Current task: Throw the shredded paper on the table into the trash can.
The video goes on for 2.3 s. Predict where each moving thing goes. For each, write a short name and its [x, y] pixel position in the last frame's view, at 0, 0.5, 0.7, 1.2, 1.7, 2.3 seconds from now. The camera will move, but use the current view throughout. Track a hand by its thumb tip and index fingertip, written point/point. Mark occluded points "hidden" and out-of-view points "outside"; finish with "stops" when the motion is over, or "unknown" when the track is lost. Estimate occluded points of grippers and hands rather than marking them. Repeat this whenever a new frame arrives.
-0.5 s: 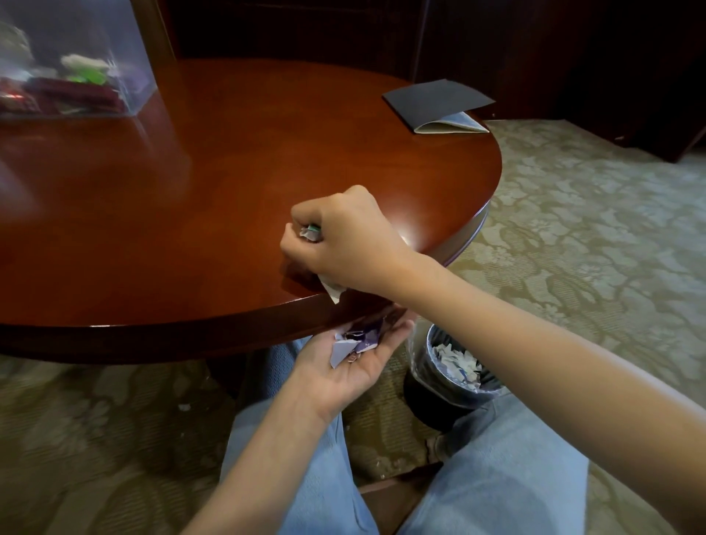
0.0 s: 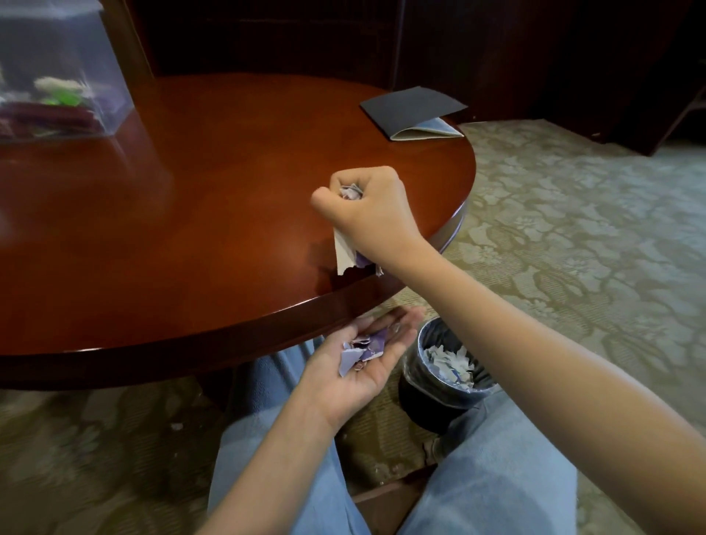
large bunch of shredded paper: [352, 232] [462, 225] [491, 236] [513, 277] [488, 312] [477, 336]
small bunch of purple and white paper scraps: hidden [441, 306] [469, 291] [502, 300] [486, 321] [473, 337]
right hand: [319, 193]/[344, 221] [439, 192]/[467, 215] [477, 205]/[503, 224] [512, 255]/[525, 270] [491, 302]/[498, 309] [484, 326]/[475, 335]

